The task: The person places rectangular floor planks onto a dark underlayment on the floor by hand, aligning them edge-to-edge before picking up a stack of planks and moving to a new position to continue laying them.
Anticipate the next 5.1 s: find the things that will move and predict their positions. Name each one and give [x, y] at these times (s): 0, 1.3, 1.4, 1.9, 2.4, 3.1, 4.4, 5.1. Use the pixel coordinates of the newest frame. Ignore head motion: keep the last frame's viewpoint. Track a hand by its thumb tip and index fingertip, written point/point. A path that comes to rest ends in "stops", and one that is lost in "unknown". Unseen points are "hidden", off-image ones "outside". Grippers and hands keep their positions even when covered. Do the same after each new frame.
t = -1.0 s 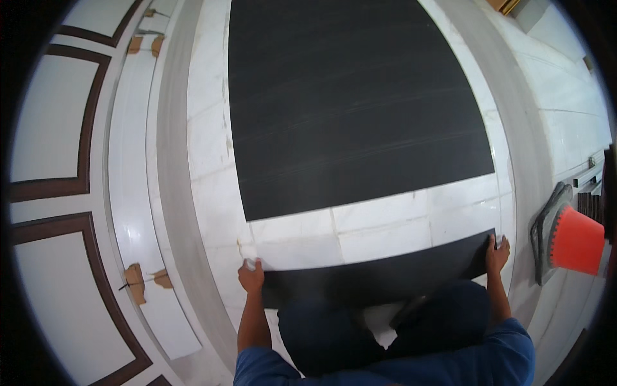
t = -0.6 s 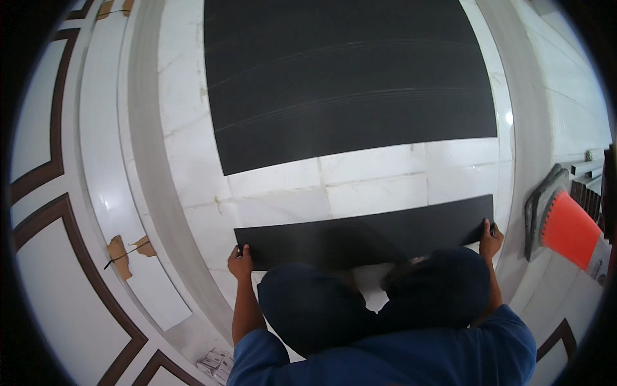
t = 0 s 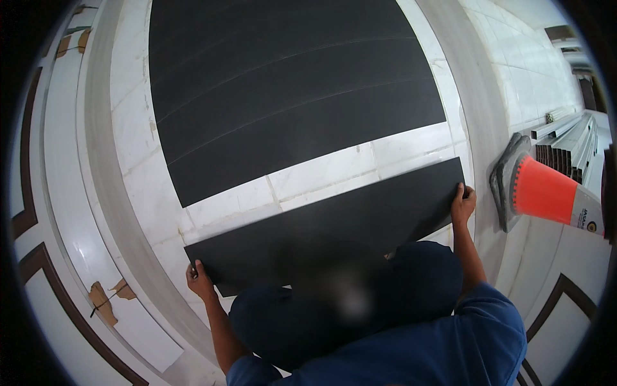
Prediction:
dark rectangular floor plank: [337, 230] [320, 181] [320, 181] [326, 182] stops
dark rectangular floor plank: hidden [341, 238] [341, 238] [341, 238] [341, 238] [339, 243] [353, 216] [333, 228]
left hand: [197, 261]/[194, 264] [200, 221]/[191, 224] [200, 221]/[192, 224] [197, 220]/[191, 221] [194, 222]/[187, 223] [213, 273]/[207, 275] [210, 255]/[200, 253] [221, 256]/[208, 255]
right hand: [461, 184]/[465, 187] [447, 143]/[455, 145] [446, 143]/[454, 145] [447, 146]/[453, 149] [445, 145]/[453, 148] [457, 198]/[460, 201] [441, 187]/[454, 184] [445, 182]/[456, 179]

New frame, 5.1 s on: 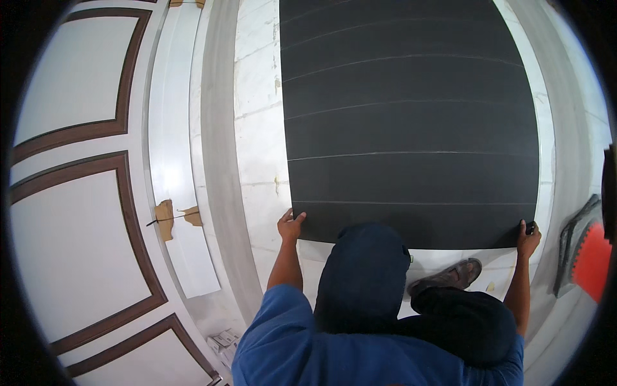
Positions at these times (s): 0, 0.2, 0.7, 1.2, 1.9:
left hand: [304, 215]/[291, 211] [307, 215]/[293, 211] [310, 277]/[305, 263] [224, 341]/[231, 332] [185, 322]/[193, 318]
right hand: [524, 221]/[534, 222] [524, 222]/[535, 223] [521, 243]/[533, 238] outside [413, 385]/[419, 380]

